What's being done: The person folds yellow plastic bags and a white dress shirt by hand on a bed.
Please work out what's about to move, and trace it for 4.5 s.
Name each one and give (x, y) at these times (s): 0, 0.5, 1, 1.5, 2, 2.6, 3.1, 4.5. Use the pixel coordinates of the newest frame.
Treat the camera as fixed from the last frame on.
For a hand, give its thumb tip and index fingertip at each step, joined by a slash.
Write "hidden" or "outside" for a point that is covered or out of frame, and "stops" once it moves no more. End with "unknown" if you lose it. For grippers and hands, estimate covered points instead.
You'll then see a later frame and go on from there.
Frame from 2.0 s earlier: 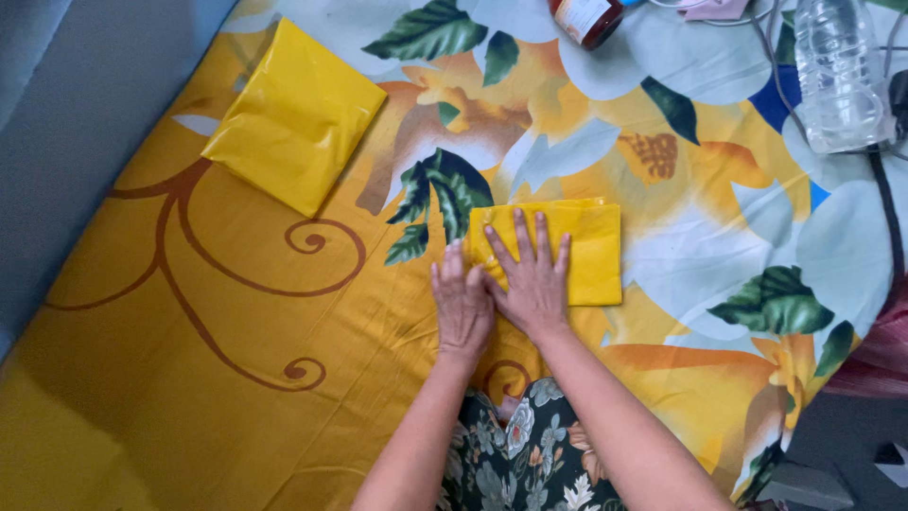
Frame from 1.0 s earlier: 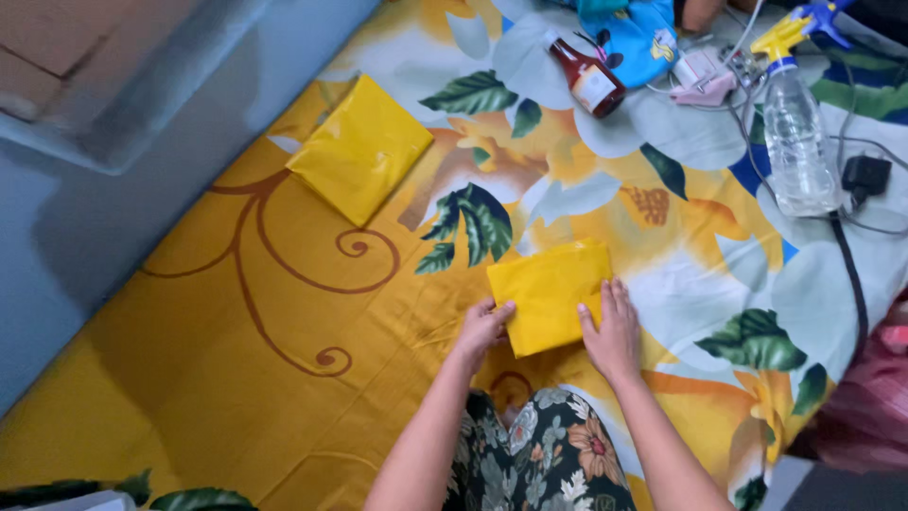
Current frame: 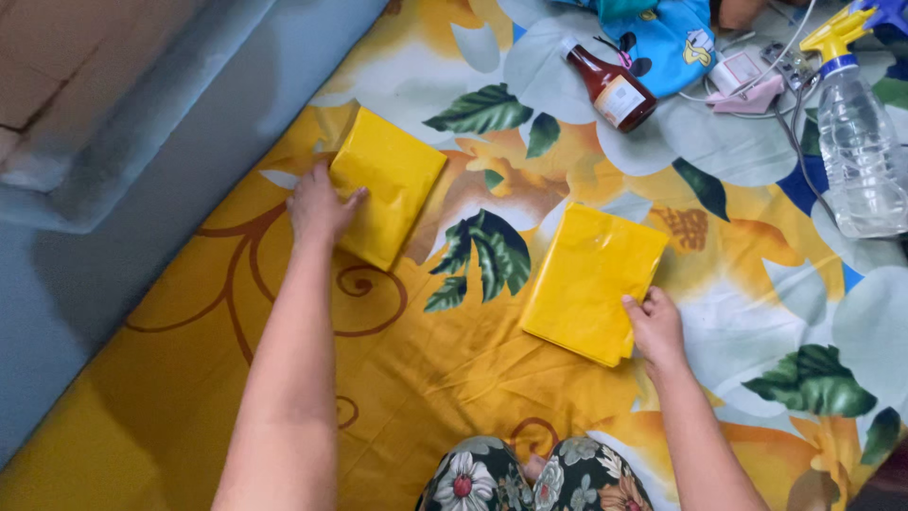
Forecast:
yellow plastic bag: (594, 284) (678, 320) stops
yellow plastic bag: (383, 186) (527, 293) (524, 302) (533, 312) (542, 344) (558, 322) (563, 322) (531, 359)
left hand: (364, 195)/(322, 164) (517, 321)/(487, 306) (530, 364)/(521, 259) (505, 328)/(478, 265) (531, 306)/(526, 304) (478, 361)/(456, 352) (483, 361)/(456, 346) (462, 380)/(475, 365)
right hand: (625, 300)/(627, 290) (608, 313)/(632, 285) (510, 341)/(514, 268) (520, 365)/(540, 286) (538, 418)/(584, 353) (629, 383)/(627, 373) (657, 388)/(693, 375) (619, 424)/(591, 390)

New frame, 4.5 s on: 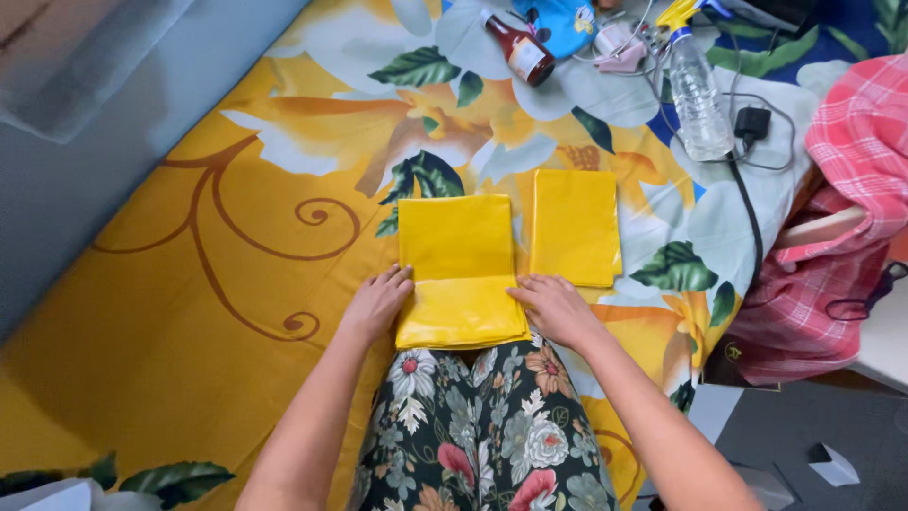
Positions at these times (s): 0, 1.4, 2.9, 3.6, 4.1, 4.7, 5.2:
yellow plastic bag: (460, 273) (517, 296) (461, 299) (414, 150) (421, 193) (421, 177) (462, 161)
left hand: (400, 295)/(411, 282) (411, 272)/(397, 279) (364, 356)/(361, 356) (305, 261)/(327, 259) (432, 256)/(416, 221) (352, 241)/(309, 241) (447, 228)/(424, 177)
right hand: (532, 313)/(509, 288) (700, 297)/(703, 285) (568, 319)/(581, 308) (552, 203)/(550, 212) (410, 255)/(407, 220) (489, 193)/(518, 156) (428, 203)/(435, 166)

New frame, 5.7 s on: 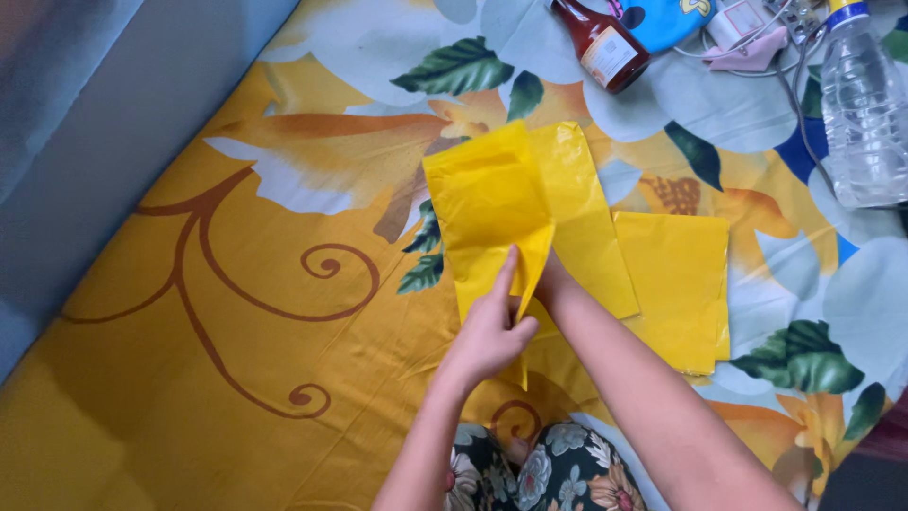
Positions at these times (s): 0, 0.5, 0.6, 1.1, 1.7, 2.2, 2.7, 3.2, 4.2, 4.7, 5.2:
yellow plastic bag: (518, 220) (468, 254) (471, 255) (521, 228) (543, 218) (549, 214) (550, 224) (547, 223) (540, 219) (548, 237) (543, 232)
left hand: (528, 325)/(507, 249) (356, 310)/(359, 307) (360, 302)/(360, 292) (527, 263)/(516, 197) (612, 228)/(583, 175) (526, 235)/(515, 212) (530, 244)/(513, 198) (544, 320)/(527, 273) (529, 186)/(503, 139) (533, 281)/(488, 195) (515, 342)/(489, 227)
right hand: (503, 224)/(491, 198) (429, 219)/(432, 172) (426, 219)/(430, 172) (456, 216)/(454, 176) (581, 209)/(592, 170) (601, 200)/(595, 205) (507, 223)/(514, 181) (534, 205)/(553, 157) (544, 175)/(561, 132) (534, 210)/(595, 136) (532, 325)/(571, 226)

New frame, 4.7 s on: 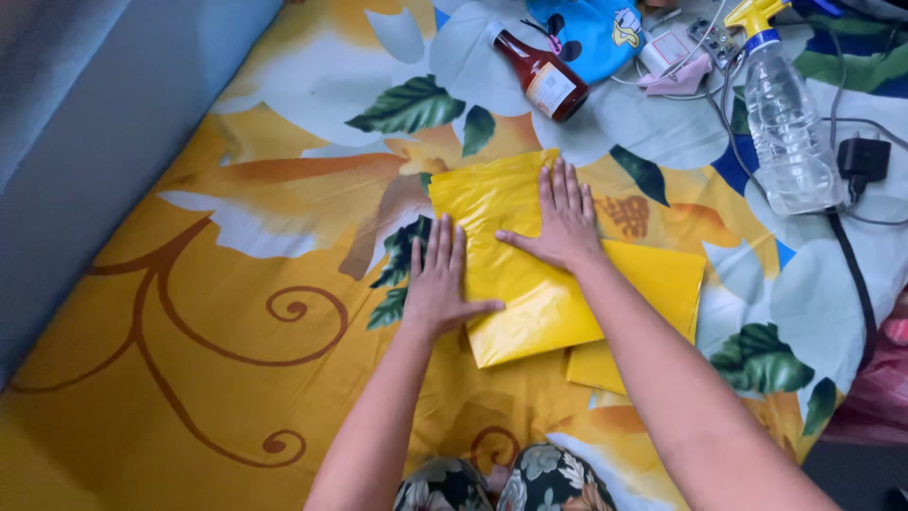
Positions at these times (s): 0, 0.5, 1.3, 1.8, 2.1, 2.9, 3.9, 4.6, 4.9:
yellow plastic bag: (514, 260) (508, 256) (499, 244) (469, 292) (476, 285) (482, 281) (476, 252) (476, 267) (464, 268)
left hand: (502, 304)/(453, 224) (489, 365)/(457, 255) (456, 274)/(457, 255) (422, 335)/(434, 324) (435, 338)/(462, 299) (445, 349)/(462, 299) (433, 299)/(429, 303) (435, 295)/(426, 307) (461, 280)/(394, 275)
right hand: (498, 235)/(550, 161) (505, 347)/(534, 248) (572, 240)/(565, 229) (545, 317)/(541, 285) (533, 282)/(537, 258) (578, 310)/(572, 291) (537, 263)/(548, 274) (535, 260)/(545, 271) (519, 266)/(532, 267)

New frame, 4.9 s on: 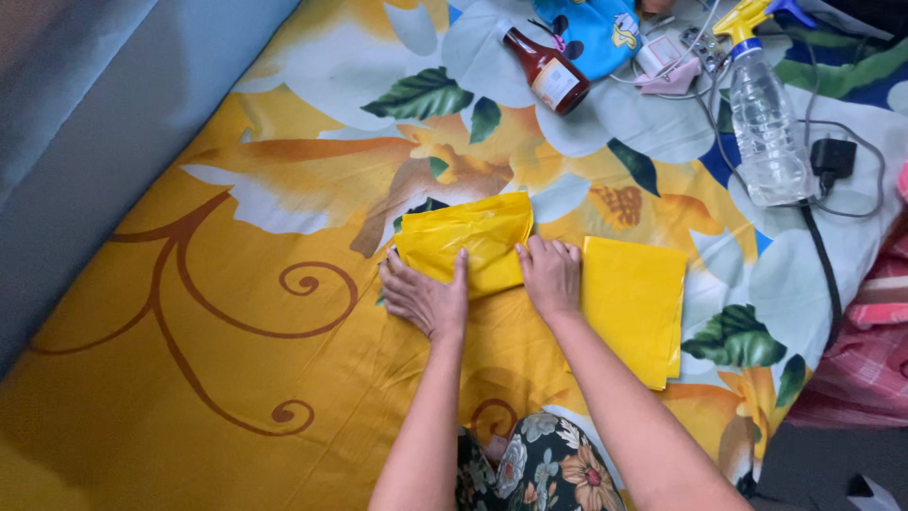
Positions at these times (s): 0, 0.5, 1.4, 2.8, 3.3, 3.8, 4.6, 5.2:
yellow plastic bag: (630, 311) (630, 311) (639, 324) (743, 363) (743, 363) hidden hidden hidden
yellow plastic bag: (465, 246) (474, 235) (510, 300) (668, 254) (626, 299) (615, 299) (636, 460) outside
left hand: (462, 256)/(399, 249) (498, 280)/(450, 222) (496, 304)/(488, 289) (613, 267)/(636, 273) (624, 328)/(642, 325) (600, 287)/(562, 265) (610, 447)/(592, 428) outside
right hand: (517, 246)/(530, 248) (491, 280)/(487, 197) (626, 316)/(651, 319) (708, 313)/(719, 300) (656, 306)/(643, 285) (642, 344)/(646, 342) (692, 442)/(667, 404) outside

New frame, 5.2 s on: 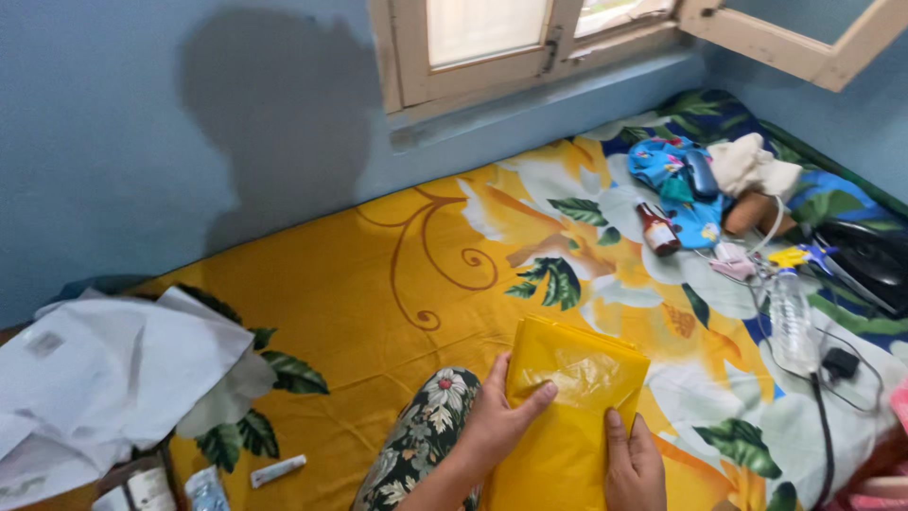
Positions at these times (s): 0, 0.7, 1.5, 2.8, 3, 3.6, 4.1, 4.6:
yellow plastic bag: (567, 419) (453, 465) (416, 452) (445, 378) (473, 361) (475, 372) (473, 365) (493, 342)
white dress shirt: (106, 383) (106, 383) (106, 383) (185, 337) (341, 327) (359, 330) (347, 325) (398, 280)
left hand: (553, 385)/(532, 352) (384, 395)/(383, 384) (367, 418)/(358, 394) (371, 301)/(349, 280) (484, 295)/(469, 265) (331, 332)/(299, 326) (301, 345)/(284, 337) (445, 289)/(446, 276)
right hand: (614, 416)/(600, 395) (525, 443)/(518, 424) (462, 433)/(462, 401) (475, 372)/(477, 351) (478, 370)/(480, 347) (486, 369)/(489, 343) (501, 357)/(505, 332) (519, 340)/(522, 313)

